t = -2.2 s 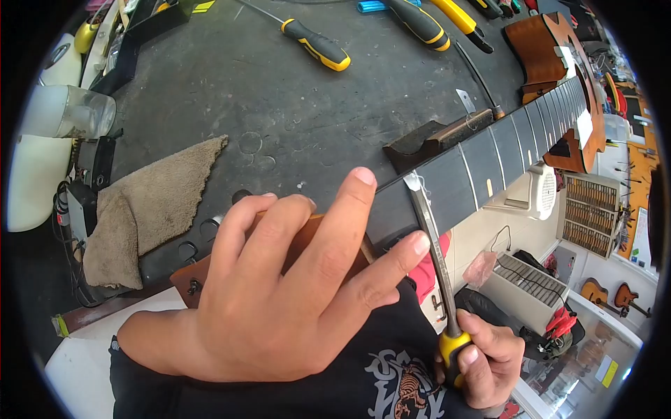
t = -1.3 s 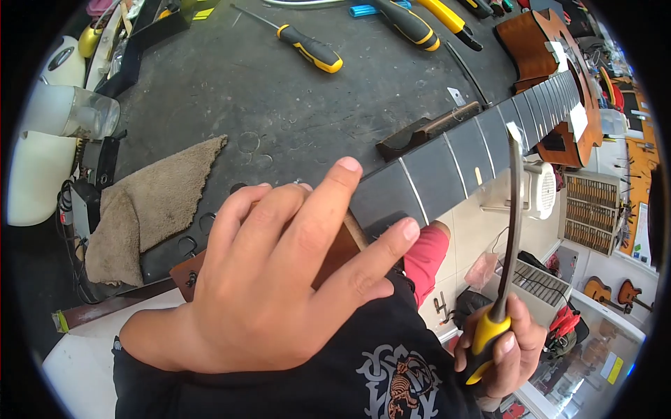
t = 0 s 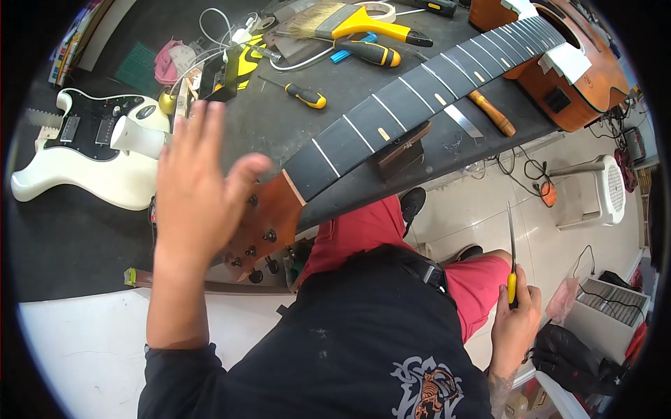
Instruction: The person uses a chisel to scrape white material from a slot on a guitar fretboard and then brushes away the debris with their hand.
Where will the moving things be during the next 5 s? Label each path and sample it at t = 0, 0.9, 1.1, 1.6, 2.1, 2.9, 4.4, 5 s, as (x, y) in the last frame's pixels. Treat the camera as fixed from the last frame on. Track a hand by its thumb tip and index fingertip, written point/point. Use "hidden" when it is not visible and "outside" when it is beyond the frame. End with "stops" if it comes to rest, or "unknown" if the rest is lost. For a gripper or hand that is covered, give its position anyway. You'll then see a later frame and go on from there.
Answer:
chisel with yellow and black handle: (514, 260) (482, 280) (484, 278) (483, 275) (480, 263) (485, 260) (487, 240) (566, 244)
left hand: (274, 166)/(222, 95) (382, 260)/(414, 146) (368, 256)/(398, 135) (355, 312)/(433, 200) (373, 120)/(378, 88) (379, 139)/(397, 80) (415, 179)/(400, 80) (427, 198)/(431, 112)
right hand: (507, 290)/(521, 266) (476, 291)/(486, 279) (478, 290)/(486, 280) (476, 282)/(483, 275) (475, 268)/(478, 267) (481, 264)/(480, 264) (488, 242)/(484, 239) (564, 275)/(563, 244)

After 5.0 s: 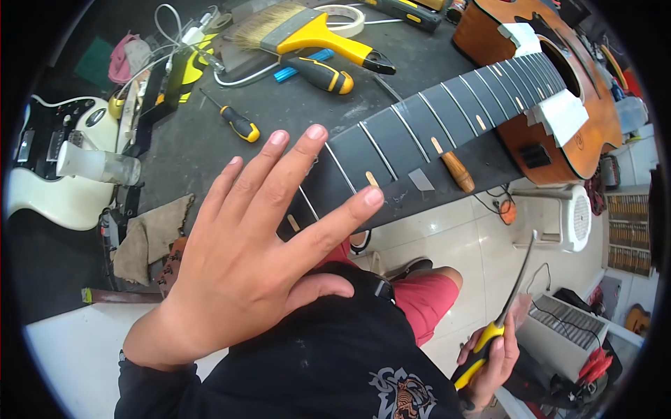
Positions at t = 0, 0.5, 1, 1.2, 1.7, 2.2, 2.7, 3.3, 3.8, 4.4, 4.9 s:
chisel with yellow and black handle: (506, 308) (435, 296) (431, 290) (431, 288) (430, 285) (431, 285) (431, 287) (465, 289) (463, 309) (400, 349) (429, 300)
left hand: (340, 290)/(359, 197) (336, 278)/(363, 197) (332, 276)/(361, 203) (333, 275)/(362, 204) (336, 272)/(362, 204) (335, 273)/(363, 205) (336, 272)/(363, 204) (327, 293)/(358, 188) (254, 284)/(250, 152) (301, 301)/(338, 212) (330, 296)/(368, 201)
right hand: (497, 340)/(504, 306) (449, 359)/(446, 312) (446, 353)/(441, 306) (446, 352)/(442, 303) (446, 345)/(440, 300) (446, 344)/(441, 299) (447, 347)/(443, 301) (465, 349)/(466, 297) (440, 339)/(454, 310) (402, 381)/(409, 332) (433, 351)/(433, 299)

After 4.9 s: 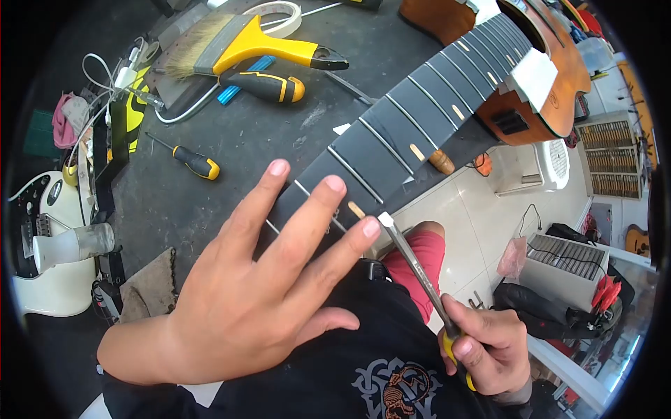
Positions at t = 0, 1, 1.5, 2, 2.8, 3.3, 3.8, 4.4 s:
chisel with yellow and black handle: (436, 301) (433, 289) (435, 291) (435, 290) (433, 289) stops
left hand: (341, 325)/(355, 230) (336, 323)/(356, 227) (337, 318)/(358, 226) (334, 316)/(357, 226) stops

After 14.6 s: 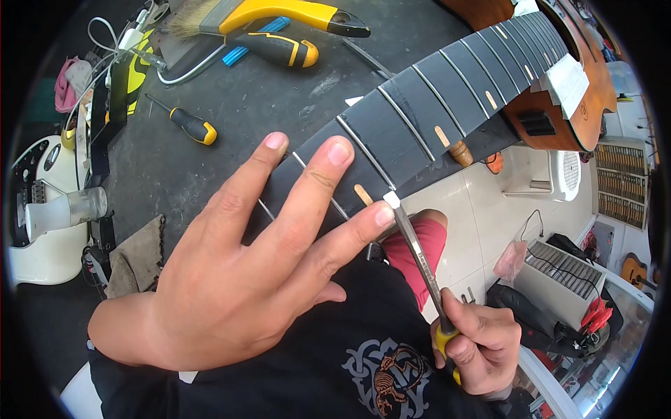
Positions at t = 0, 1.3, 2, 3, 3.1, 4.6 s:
right hand: (441, 347)/(439, 294) (440, 345)/(439, 292) (445, 347)/(441, 290) (454, 351)/(444, 291) (454, 351)/(443, 290) (444, 344)/(439, 286)

